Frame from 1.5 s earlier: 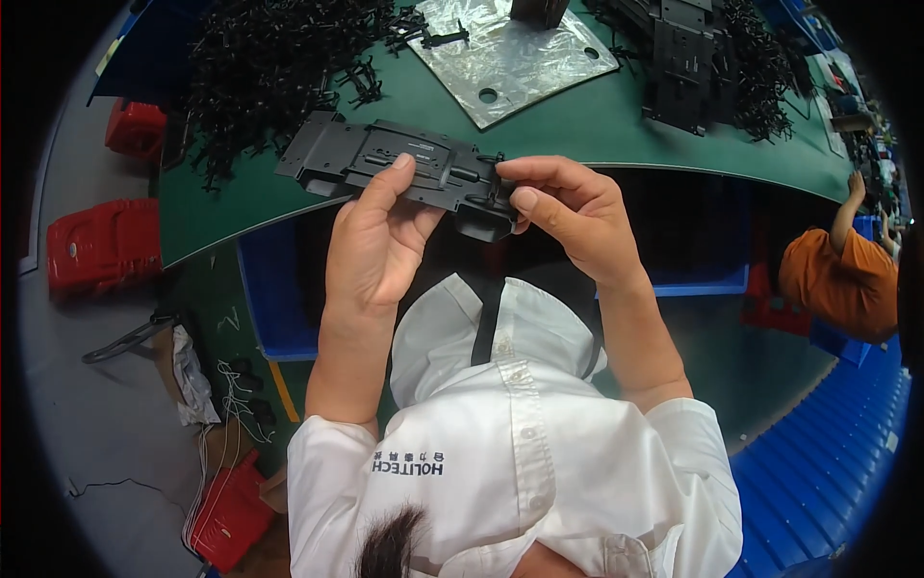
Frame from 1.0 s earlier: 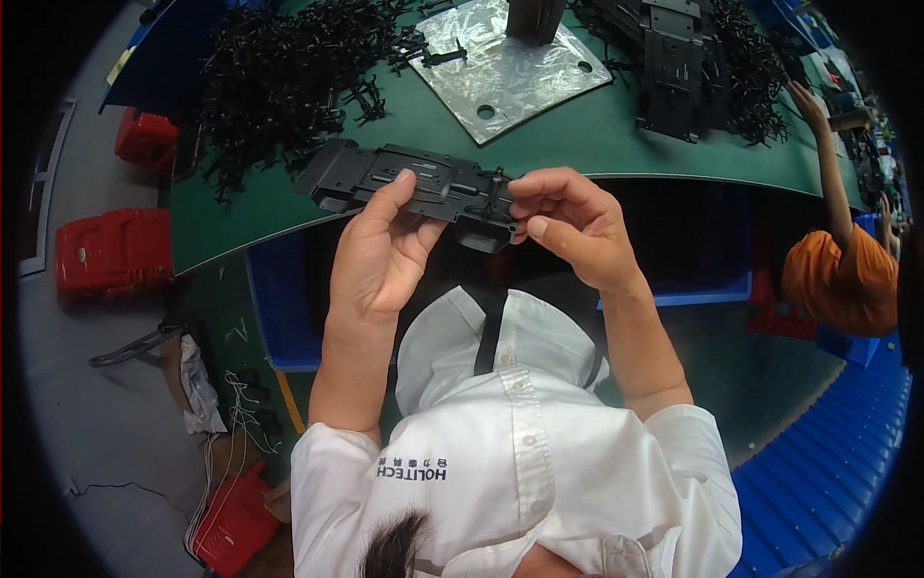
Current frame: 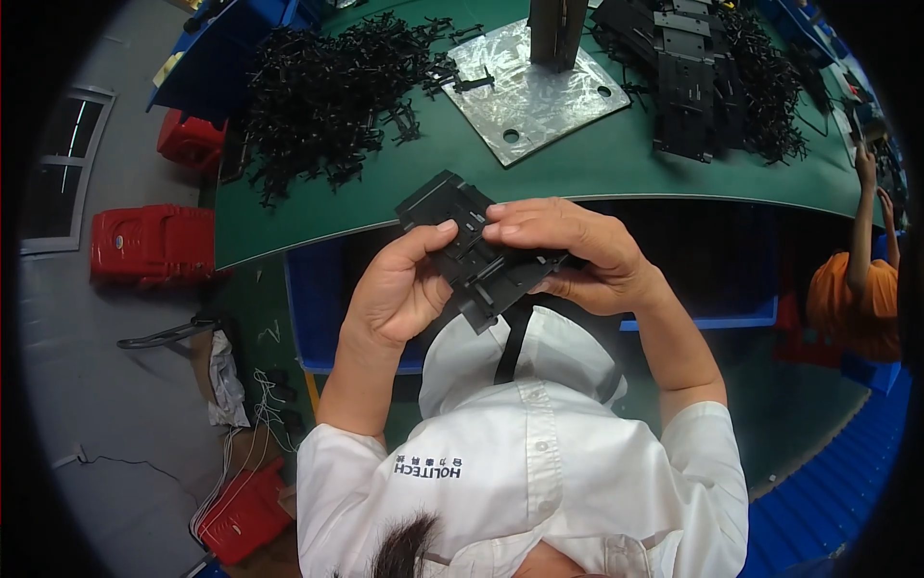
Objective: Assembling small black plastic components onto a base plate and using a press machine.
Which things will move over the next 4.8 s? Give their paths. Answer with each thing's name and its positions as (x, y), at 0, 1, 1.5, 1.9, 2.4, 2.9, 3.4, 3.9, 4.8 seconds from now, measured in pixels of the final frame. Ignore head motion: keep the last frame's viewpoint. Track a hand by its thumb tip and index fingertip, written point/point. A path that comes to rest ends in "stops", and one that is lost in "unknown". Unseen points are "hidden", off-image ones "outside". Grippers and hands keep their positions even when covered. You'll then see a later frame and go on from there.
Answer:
black plastic chassis base plate: (474, 249) (472, 280) (461, 286) (473, 284) (475, 313) (495, 319) stops
left hand: (444, 223)/(473, 219) (502, 330)/(487, 269) (500, 323)/(496, 272) (490, 313)/(476, 257) (439, 240)/(466, 225) (454, 241)/(480, 242) (457, 245)/(479, 244) (451, 247)/(478, 240) (453, 254)/(477, 255)
right hand: (532, 291)/(509, 234) (546, 261)/(518, 213) (533, 261)/(507, 220) (519, 257)/(499, 221) (533, 256)/(504, 232) (539, 240)/(518, 251) (536, 241)/(517, 244) (532, 243)/(513, 246) (528, 249)/(510, 247)

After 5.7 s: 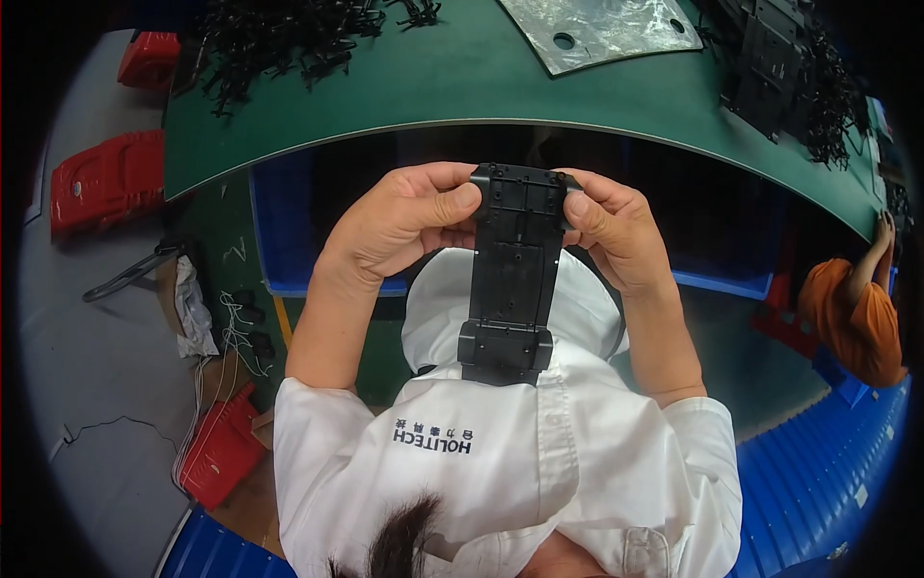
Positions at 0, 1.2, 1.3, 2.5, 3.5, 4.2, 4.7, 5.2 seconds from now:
black plastic chassis base plate: (514, 275) (508, 278) (507, 278) (558, 274) (564, 280) (566, 278) (559, 271) (534, 241)
left hand: (473, 183)/(499, 177) (464, 190)/(488, 175) (467, 192)/(488, 176) (563, 191)/(559, 172) (582, 201)/(579, 183) (582, 201)/(577, 186) (581, 235)/(575, 171) (519, 163)/(534, 140)
right hand: (576, 193)/(543, 176) (561, 189)/(532, 183) (560, 189)/(530, 183) (573, 183)/(546, 176) (585, 186)/(548, 192) (586, 187)/(549, 195) (582, 181)/(555, 172) (611, 156)/(575, 161)

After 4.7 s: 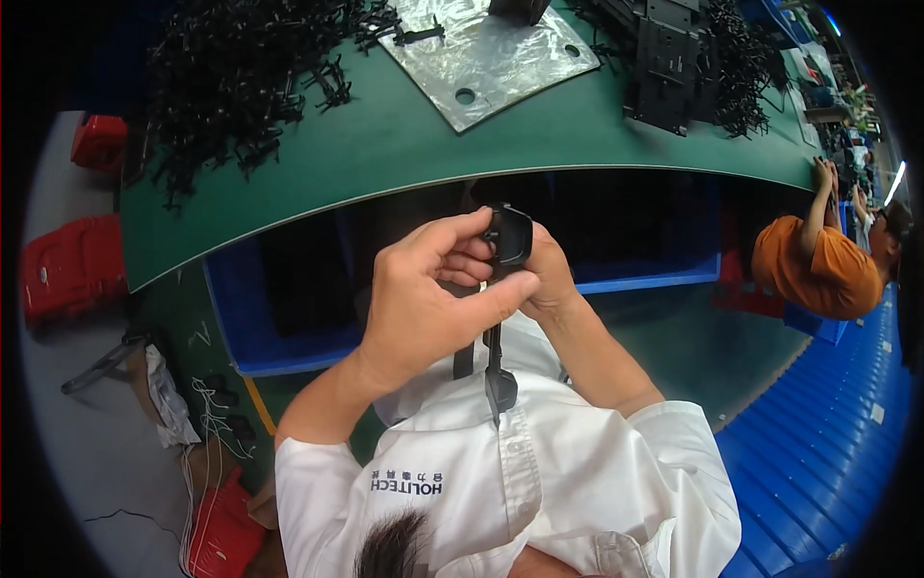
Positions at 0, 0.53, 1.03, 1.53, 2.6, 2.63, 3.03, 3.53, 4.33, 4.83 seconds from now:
black plastic chassis base plate: (497, 311) (468, 288) (469, 291) (474, 302) (469, 307) (470, 305) (495, 283) (523, 176) (534, 137) (541, 130)
left hand: (509, 274)/(493, 217) (440, 222)/(453, 195) (433, 225)/(454, 190) (427, 244)/(450, 203) (426, 248)/(446, 224) (427, 248)/(447, 223) (457, 202)/(475, 185) (489, 72)/(496, 83) (498, 39)/(503, 50) (503, 31)/(512, 43)
right hand: (503, 223)/(478, 220) (524, 195)/(493, 206) (536, 201)/(506, 223) (531, 205)/(494, 221) (521, 207)/(487, 226) (522, 208)/(488, 227) (564, 182)/(519, 198) (598, 80)/(556, 89) (593, 59)/(560, 64) (594, 52)/(566, 58)

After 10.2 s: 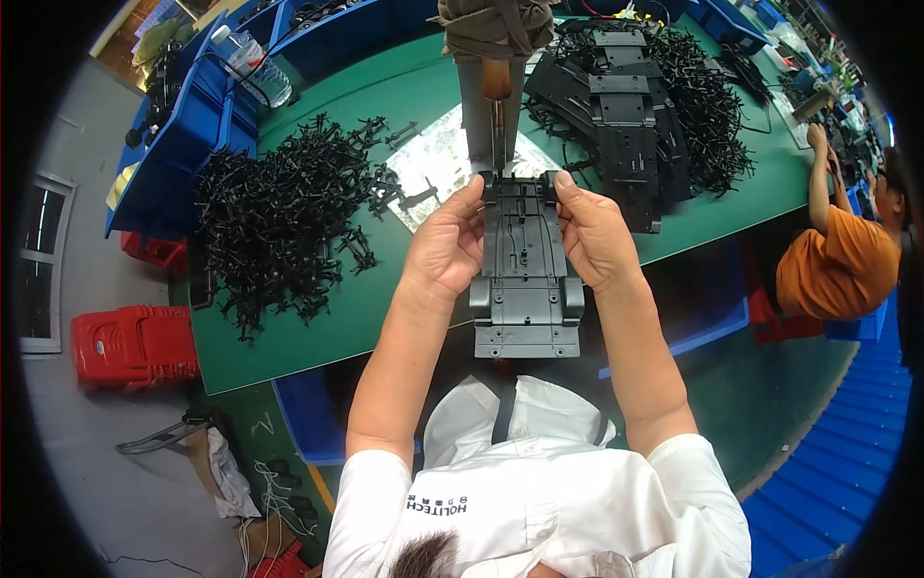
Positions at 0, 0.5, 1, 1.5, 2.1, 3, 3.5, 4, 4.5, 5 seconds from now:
black plastic chassis base plate: (523, 260) (524, 257) (525, 256) (521, 254) (515, 304) (506, 291) (508, 280) (505, 275) stops
left hand: (476, 181)/(490, 186) (478, 178)/(492, 185) (478, 179)/(490, 185) (478, 179)/(494, 185) (464, 234)/(484, 228) (449, 228)/(470, 221) (446, 204)/(468, 202) (442, 195)/(460, 197) stops
right hand: (564, 172)/(541, 188) (566, 170)/(543, 187) (566, 174)/(542, 190) (565, 172)/(540, 187) (551, 218)/(522, 227) (534, 204)/(505, 215) (533, 186)/(508, 197) (532, 179)/(504, 187) unknown

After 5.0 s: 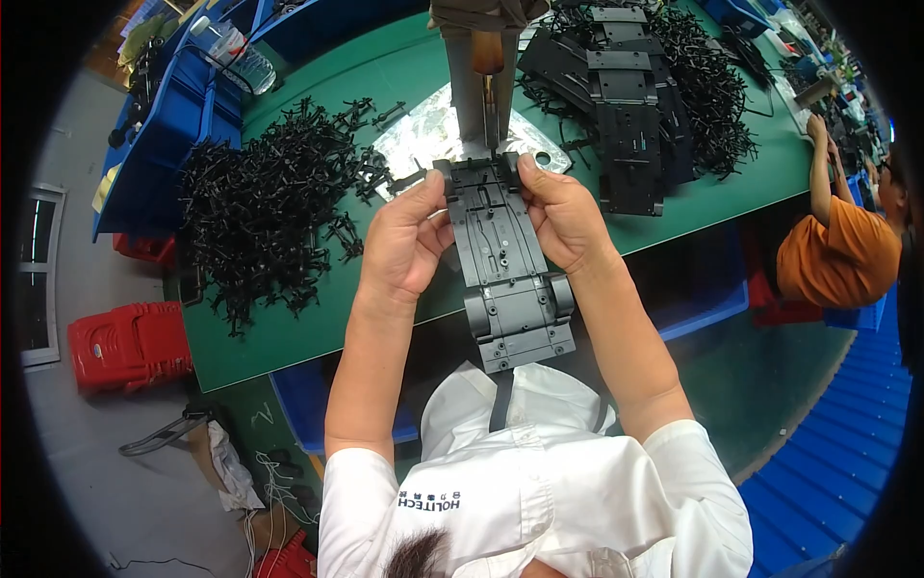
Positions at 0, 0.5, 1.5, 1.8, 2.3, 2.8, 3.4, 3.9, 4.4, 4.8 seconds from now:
black plastic chassis base plate: (501, 257) (500, 248) (494, 214) (490, 216) (503, 254) (510, 313) (508, 327) (503, 330) (501, 331) (474, 297)
left hand: (430, 174)/(450, 178) (428, 167)/(447, 170) (427, 150)/(450, 156) (427, 153)/(448, 160) (435, 181)/(452, 183) (452, 252)/(471, 232) (448, 278)/(463, 246) (442, 283)/(455, 250) (437, 287)/(450, 255) (392, 293)/(397, 261)
right hand: (527, 157)/(499, 165) (526, 149)/(502, 163) (525, 136)/(496, 158) (521, 137)/(497, 157) (521, 167)/(502, 191) (546, 216)/(515, 232) (545, 231)/(509, 246) (541, 237)/(500, 248) (532, 234)/(495, 244) (590, 241)/(523, 239)

